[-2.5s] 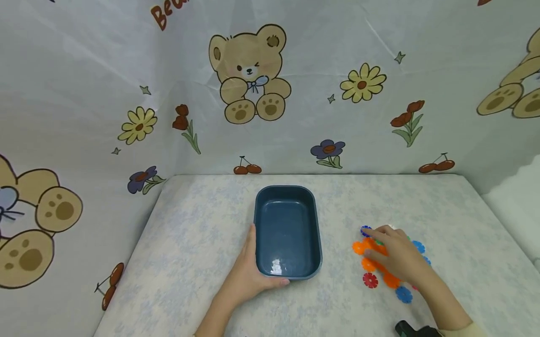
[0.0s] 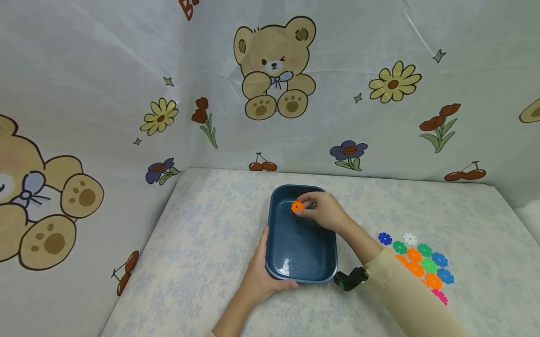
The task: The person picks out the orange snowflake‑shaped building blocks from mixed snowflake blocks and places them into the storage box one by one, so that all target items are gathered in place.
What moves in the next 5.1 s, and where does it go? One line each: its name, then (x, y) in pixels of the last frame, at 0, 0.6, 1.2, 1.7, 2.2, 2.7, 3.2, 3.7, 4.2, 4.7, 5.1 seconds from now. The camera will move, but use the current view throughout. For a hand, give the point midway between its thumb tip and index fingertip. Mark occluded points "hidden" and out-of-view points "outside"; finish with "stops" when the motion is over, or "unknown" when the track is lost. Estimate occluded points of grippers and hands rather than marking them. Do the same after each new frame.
orange snowflake block: (387, 254) (387, 254) (387, 254) (387, 254) (387, 254) (387, 254) (382, 253) (381, 252) (383, 253) (373, 245) (341, 223)
right hand: (299, 208) (293, 212) (294, 210) (347, 203) (390, 248) (393, 260) (387, 257) (383, 253) (382, 257) (373, 250) (341, 228)

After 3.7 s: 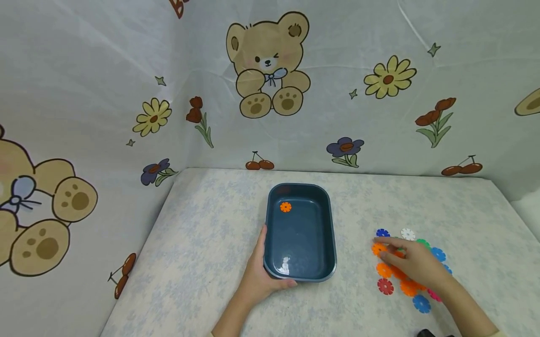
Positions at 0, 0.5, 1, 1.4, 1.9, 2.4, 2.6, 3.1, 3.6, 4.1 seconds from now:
orange snowflake block: (379, 249) (381, 250) (371, 242) (338, 220) (296, 217) (282, 222) stops
right hand: (380, 250) (380, 254) (371, 247) (338, 225) (296, 220) (282, 224) (282, 223) (285, 222) (293, 218) (364, 235)

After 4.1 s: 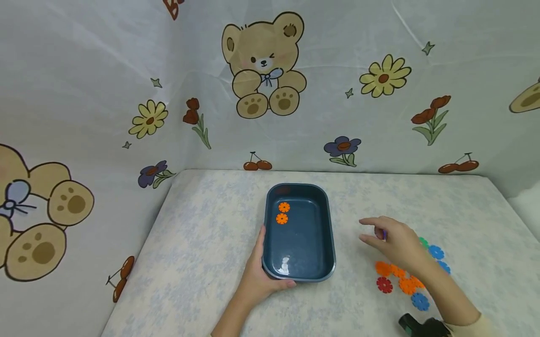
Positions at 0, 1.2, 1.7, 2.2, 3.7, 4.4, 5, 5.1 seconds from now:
orange snowflake block: (383, 268) (381, 266) (381, 263) (362, 240) (280, 229) stops
right hand: (363, 233) (384, 270) (382, 268) (367, 244) (282, 230) (283, 238) (286, 235) (286, 234)

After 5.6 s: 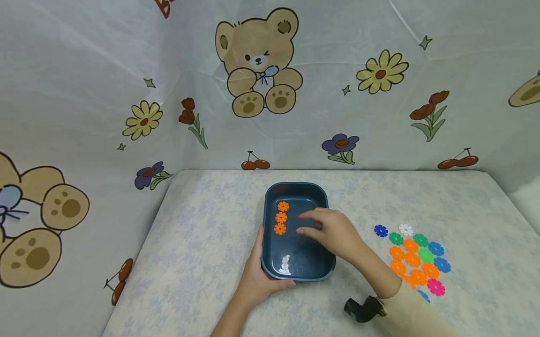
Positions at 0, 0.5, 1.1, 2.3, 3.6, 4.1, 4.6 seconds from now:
orange snowflake block: (397, 253) (397, 253) (396, 252) (381, 247) (279, 245) stops
right hand: (302, 228) (384, 238) (402, 256) (386, 246) (281, 242) stops

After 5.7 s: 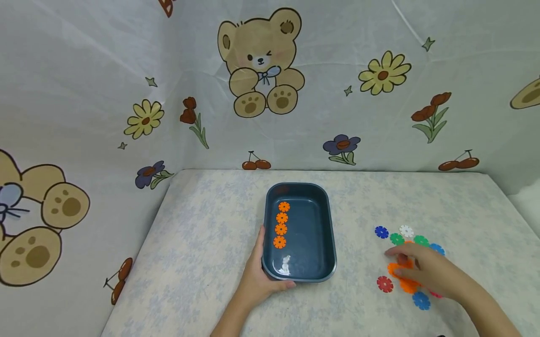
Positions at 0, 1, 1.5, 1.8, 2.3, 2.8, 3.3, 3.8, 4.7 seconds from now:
orange snowflake block: (395, 270) (387, 258) (340, 234) (314, 233) (285, 247) (281, 256) stops
right hand: (392, 266) (390, 254) (344, 234) (318, 234) (290, 247) (285, 253) (287, 253) (359, 237) (413, 251)

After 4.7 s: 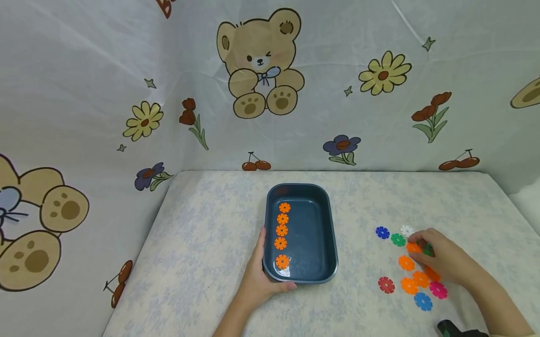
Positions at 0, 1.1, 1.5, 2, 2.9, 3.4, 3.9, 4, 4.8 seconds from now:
orange snowflake block: (413, 248) (375, 223) (340, 205) (308, 205) (301, 209) stops
right hand: (414, 252) (379, 222) (343, 204) (312, 203) (301, 207) (314, 198) (398, 235) (406, 250) (407, 272)

